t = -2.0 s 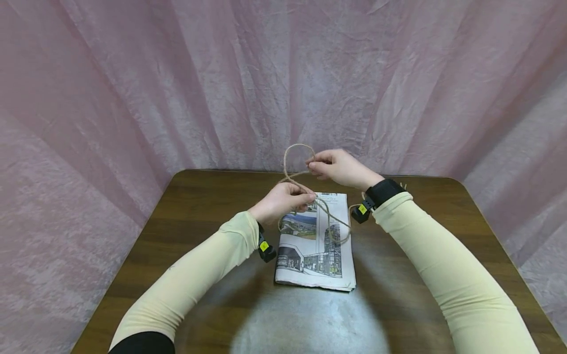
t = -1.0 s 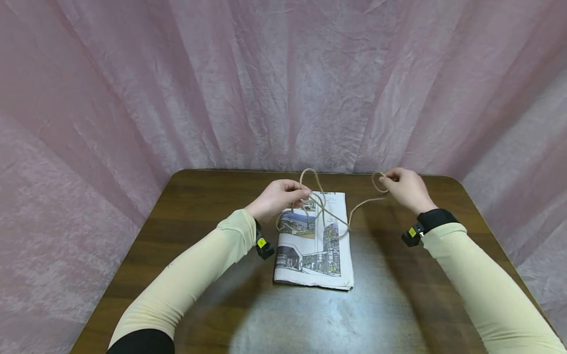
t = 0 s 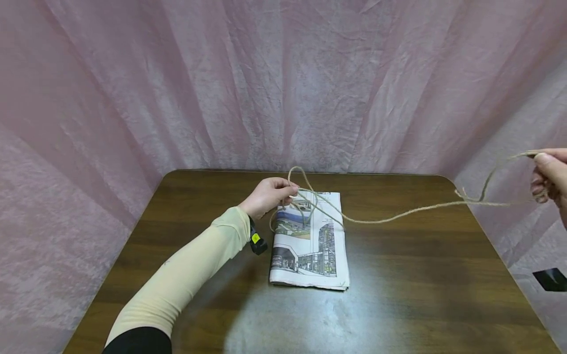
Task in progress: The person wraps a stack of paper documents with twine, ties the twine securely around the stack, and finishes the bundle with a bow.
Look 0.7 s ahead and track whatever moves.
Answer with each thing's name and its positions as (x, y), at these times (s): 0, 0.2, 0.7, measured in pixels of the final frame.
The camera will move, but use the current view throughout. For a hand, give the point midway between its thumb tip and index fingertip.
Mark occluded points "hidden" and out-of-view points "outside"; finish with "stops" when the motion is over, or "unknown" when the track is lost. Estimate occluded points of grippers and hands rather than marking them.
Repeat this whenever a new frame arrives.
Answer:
right hand: (527, 156) (493, 186) (373, 223)

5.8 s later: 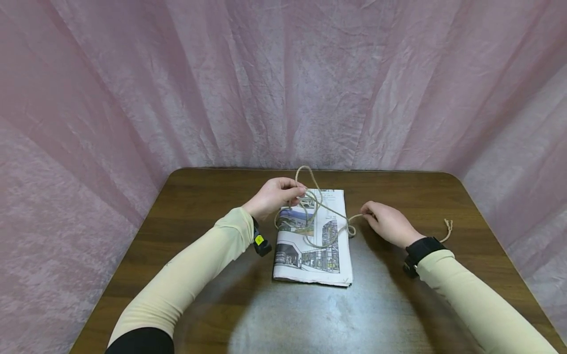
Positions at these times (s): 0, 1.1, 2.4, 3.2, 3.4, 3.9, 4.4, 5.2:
length of beige twine: (328, 209) (329, 210) (322, 203) (316, 206) (316, 209) (315, 219) stops
left hand: (302, 190) (300, 190) (293, 187) (233, 172) (221, 176) (214, 194) (215, 211) (287, 220)
right hand: (359, 214) (427, 210) (360, 213) (374, 217) (375, 217) (388, 218) (397, 225) (347, 220)

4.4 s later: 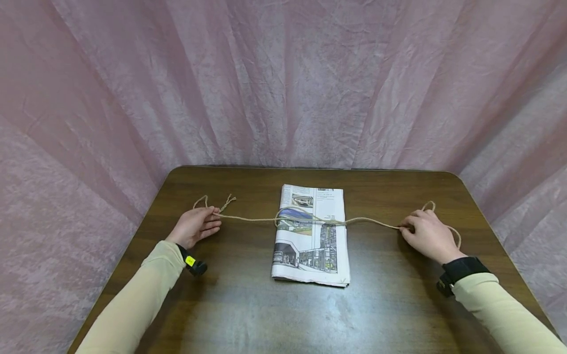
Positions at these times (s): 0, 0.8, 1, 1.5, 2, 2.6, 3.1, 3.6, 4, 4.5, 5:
left hand: (214, 209) (286, 219) (284, 220) (277, 215) (271, 219) (271, 221) (272, 222) (270, 223) (272, 228) (279, 245) (288, 261)
right hand: (397, 226) (346, 220) (345, 222) (347, 223) (354, 221) (348, 219) (345, 223) (346, 223) (348, 215) (340, 203) (327, 195)

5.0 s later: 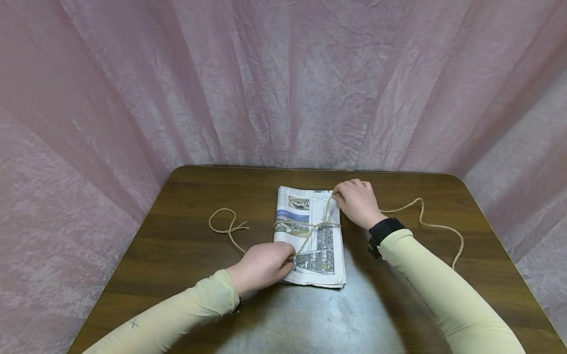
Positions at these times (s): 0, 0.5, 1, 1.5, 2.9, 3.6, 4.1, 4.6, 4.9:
folded newspaper stack: (308, 236) (309, 237) (308, 238) (312, 234) (315, 227) (314, 226) (314, 226) (315, 225) (315, 222)
left hand: (290, 262) (296, 274) (293, 275) (281, 249) (268, 225) (268, 223) (263, 219) (266, 218) (267, 211)
right hand: (330, 196) (311, 199) (312, 202) (339, 208) (350, 218) (355, 217) (357, 220) (354, 215) (355, 213)

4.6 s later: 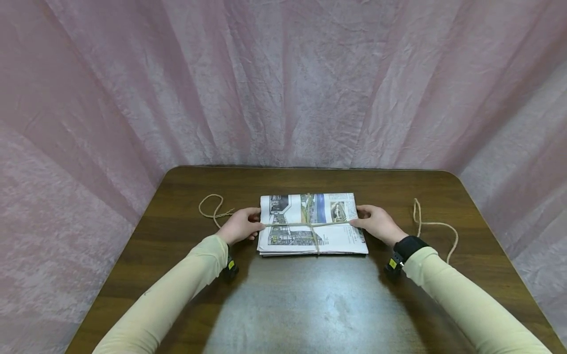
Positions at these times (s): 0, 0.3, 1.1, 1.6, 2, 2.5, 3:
folded newspaper stack: (311, 224) (311, 221) (308, 220) (309, 221) (309, 215) (313, 213) (309, 223)
length of beige twine: (312, 225) (312, 222) (310, 221) (311, 223) (310, 217) (311, 212) (308, 220)
right hand: (350, 214) (351, 212) (351, 209) (352, 212) (355, 209) (364, 206) (355, 219)

